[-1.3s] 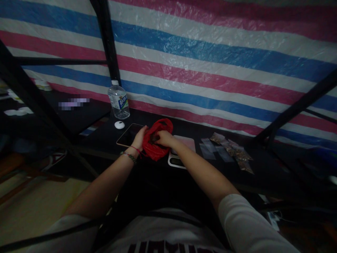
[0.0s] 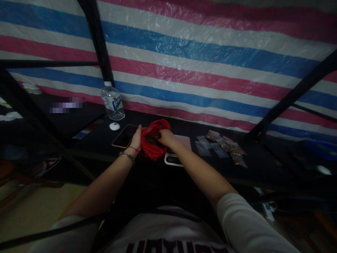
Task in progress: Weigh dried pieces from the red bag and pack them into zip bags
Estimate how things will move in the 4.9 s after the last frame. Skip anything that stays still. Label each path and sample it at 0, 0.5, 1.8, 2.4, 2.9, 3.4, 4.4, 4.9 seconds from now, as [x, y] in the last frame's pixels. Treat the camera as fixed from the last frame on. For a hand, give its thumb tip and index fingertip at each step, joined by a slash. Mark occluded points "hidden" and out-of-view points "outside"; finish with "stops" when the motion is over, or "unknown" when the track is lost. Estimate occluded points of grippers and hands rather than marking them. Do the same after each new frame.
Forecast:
red plastic bag: [154, 141] [154, 140] [154, 139] [160, 136] stops
small clear cup: [156, 136] [152, 136] [155, 133] [160, 133] [183, 140] stops
left hand: [142, 126]/[150, 128] [142, 127]/[148, 127] [136, 124]/[145, 125] [151, 131]/[154, 130] [152, 141]/[157, 139] unknown
right hand: [159, 140]/[158, 137] [152, 140]/[151, 136] [152, 139]/[152, 132] [158, 138]/[159, 132] [181, 140]/[183, 136] [198, 146]/[196, 143] [199, 148]/[196, 147] [199, 149]/[195, 148]

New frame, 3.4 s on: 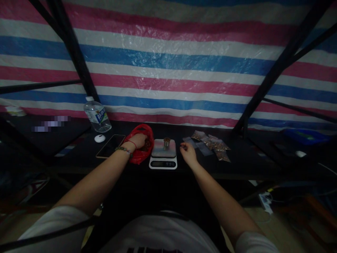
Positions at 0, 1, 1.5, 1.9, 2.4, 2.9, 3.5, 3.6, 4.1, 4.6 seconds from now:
handful of brown dried pieces: hidden hidden hidden hidden hidden [150, 135] [162, 142] [162, 141] [161, 145] [161, 145]

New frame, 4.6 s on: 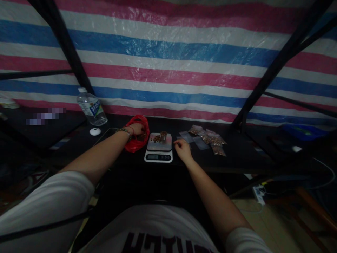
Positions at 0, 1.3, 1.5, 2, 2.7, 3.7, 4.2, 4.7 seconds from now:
small clear zip bag: hidden [172, 135] [156, 141] [157, 147] [154, 149] [150, 154] [149, 145] [151, 146]
left hand: [144, 134]/[144, 133] [152, 141]/[156, 137] [148, 140]/[152, 140] [152, 146]/[151, 151] [153, 152]/[154, 155] [153, 160]/[157, 146] [152, 152]/[152, 140] [155, 153]/[153, 142]
right hand: [177, 145]/[173, 144] [179, 135]/[179, 136] [164, 136]/[165, 137] [163, 140]/[163, 142] [157, 150]/[150, 146] [153, 156]/[151, 151] [162, 138]/[164, 132] [158, 146]/[159, 137]

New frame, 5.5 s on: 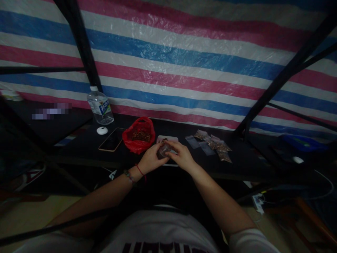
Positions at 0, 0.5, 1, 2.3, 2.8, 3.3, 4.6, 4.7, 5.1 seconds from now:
small clear cup: [167, 149] [179, 143] [189, 141] hidden hidden hidden hidden hidden hidden
small clear zip bag: [162, 152] [158, 146] [153, 142] [156, 143] [157, 143] [155, 142] stops
handful of brown dried pieces: [165, 140] [165, 140] [165, 140] [164, 141] [158, 139] [154, 140] hidden hidden hidden
left hand: [168, 157]/[167, 146] [163, 151]/[161, 141] [157, 143]/[154, 136] [160, 149]/[156, 139] [161, 147]/[158, 139] [160, 146]/[157, 139] [159, 145]/[155, 137] stops
right hand: [166, 154]/[164, 142] [178, 150]/[175, 136] [185, 145]/[185, 136] [166, 143]/[163, 143] [160, 140]/[157, 138] [157, 143]/[153, 141] [166, 143]/[163, 143] [166, 143]/[163, 142] [163, 140]/[159, 139]

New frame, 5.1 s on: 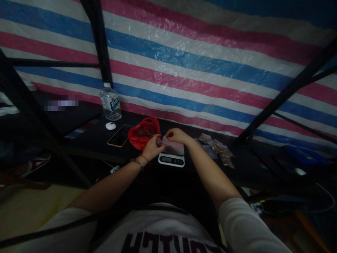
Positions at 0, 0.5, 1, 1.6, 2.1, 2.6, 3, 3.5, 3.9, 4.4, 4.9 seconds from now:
small clear zip bag: [161, 141] [164, 146] [175, 155] [175, 147] [175, 151] [175, 152] [175, 153] [176, 155] [176, 159] [176, 153] [174, 155]
left hand: [165, 145]/[162, 136] [168, 150]/[167, 138] [176, 159]/[178, 155] [175, 156]/[174, 153] [175, 153]/[174, 149] [171, 146]/[169, 146] [171, 146]/[169, 148] [173, 150]/[171, 151] [174, 153]/[174, 154] [172, 148]/[169, 148] [174, 151]/[173, 148]
right hand: [169, 140]/[166, 139] [167, 147]/[165, 146] [184, 146]/[181, 147] [180, 147]/[180, 143] [179, 148]/[178, 148] [180, 147]/[179, 147] [180, 147]/[180, 147] [178, 150]/[178, 149] [175, 152]/[174, 153] [180, 147]/[181, 149] [174, 151]/[173, 150]

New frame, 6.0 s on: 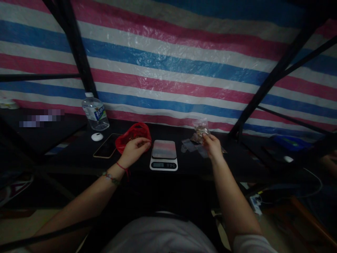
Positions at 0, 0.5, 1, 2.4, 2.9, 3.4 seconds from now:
red plastic bag: [134, 138] [134, 138] [134, 138] [145, 139] [141, 140] [137, 140]
small clear cup: [184, 148] [184, 148] [184, 148] [185, 148] [149, 139] [143, 141]
small clear zip bag: [200, 131] [209, 145] stops
left hand: [151, 144]/[151, 143] [141, 140]/[141, 139] [139, 136]/[140, 136] [139, 134]/[139, 133] unknown
right hand: [203, 135]/[203, 137] [213, 143]/[215, 144] [197, 144]/[196, 145] [183, 149]/[182, 144] [148, 142]/[146, 136] [145, 144]/[140, 143]

